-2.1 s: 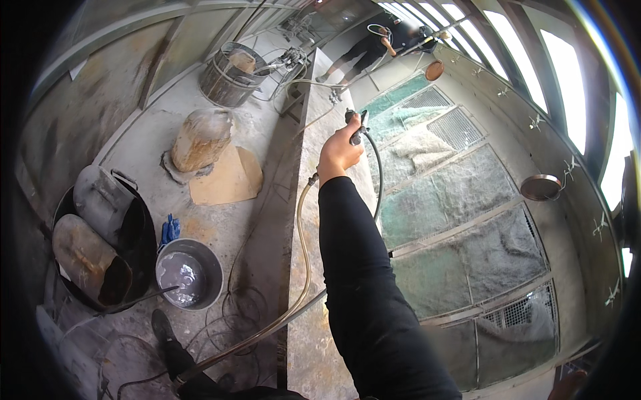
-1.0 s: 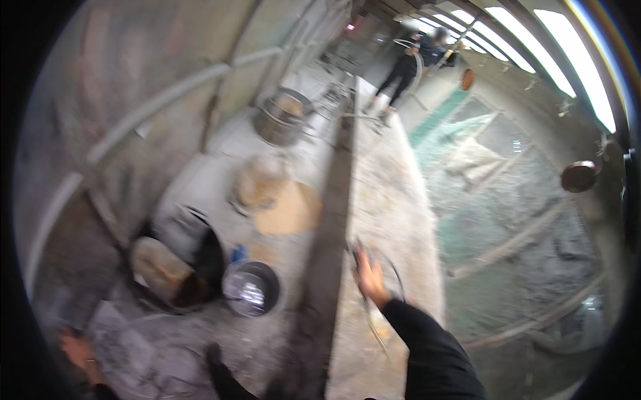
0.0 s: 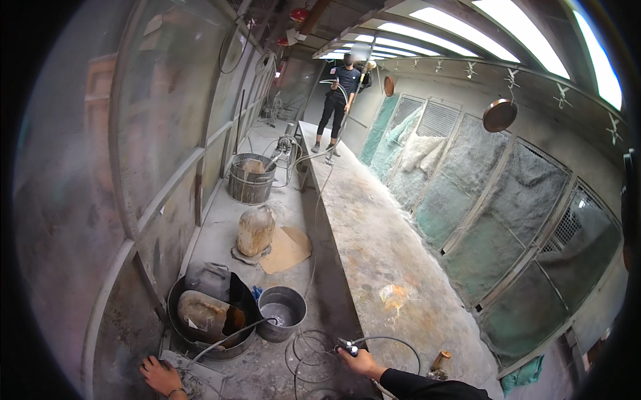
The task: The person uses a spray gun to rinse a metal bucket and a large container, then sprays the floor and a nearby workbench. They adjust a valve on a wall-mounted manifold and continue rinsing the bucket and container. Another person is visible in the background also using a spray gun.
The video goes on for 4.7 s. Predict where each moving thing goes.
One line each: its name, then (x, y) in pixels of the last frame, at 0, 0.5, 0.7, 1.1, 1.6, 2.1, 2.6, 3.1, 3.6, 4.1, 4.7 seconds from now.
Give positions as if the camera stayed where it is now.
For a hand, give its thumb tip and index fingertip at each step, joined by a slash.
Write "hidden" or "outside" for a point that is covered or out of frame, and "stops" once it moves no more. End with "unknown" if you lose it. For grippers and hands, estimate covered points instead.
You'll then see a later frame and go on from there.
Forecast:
metal spray gun with hoses: (348, 347) (358, 346) (361, 345) (361, 361) (404, 351) (382, 366) (385, 367) (381, 355) (370, 342) (355, 310) (332, 307)
left hand: (164, 366)/(151, 361) (170, 366)/(156, 359) (169, 367)/(154, 360) (153, 362)/(147, 362) (152, 360)/(145, 359) (203, 323)/(195, 315) (197, 322)/(189, 318) (164, 355)/(157, 355) (162, 359)/(156, 361) (159, 369)/(148, 363) (138, 381)/(129, 379)
right hand: (339, 351)/(349, 364) (350, 348)/(358, 361) (355, 347)/(363, 361) (354, 363)/(360, 376) (410, 350)/(398, 365) (380, 366)/(374, 374) (383, 368)/(377, 372) (380, 355)/(373, 370) (368, 340)/(363, 357) (355, 308)/(351, 327) (330, 307)/(335, 320)

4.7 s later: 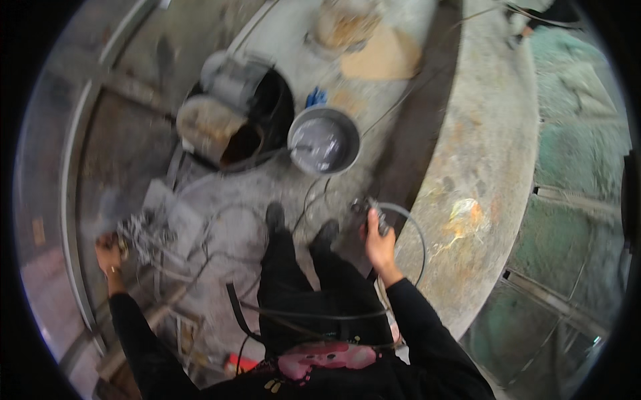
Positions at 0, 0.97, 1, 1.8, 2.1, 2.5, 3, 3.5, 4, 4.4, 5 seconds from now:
metal spray gun with hoses: (374, 212) (350, 167) (350, 168) (355, 174) (355, 175) (359, 178) (498, 249) (499, 242) stops
right hand: (370, 212)/(363, 233) (336, 161)/(349, 179) (336, 161)/(350, 178) (343, 167)/(353, 190) (343, 168)/(353, 190) (346, 173)/(362, 190) (497, 235)/(483, 258) (506, 229)/(486, 252) (504, 227)/(484, 249) stops

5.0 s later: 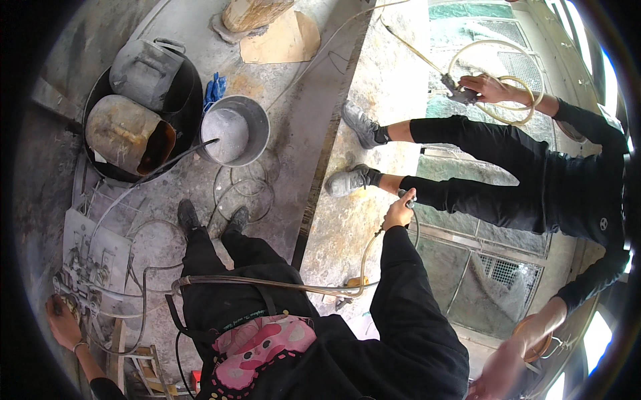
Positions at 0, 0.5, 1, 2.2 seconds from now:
metal spray gun with hoses: (408, 197) (407, 199) (389, 197) (296, 163)
right hand: (412, 187)/(393, 207) (412, 189)/(392, 209) (390, 187)/(377, 210) (283, 154)/(286, 172)

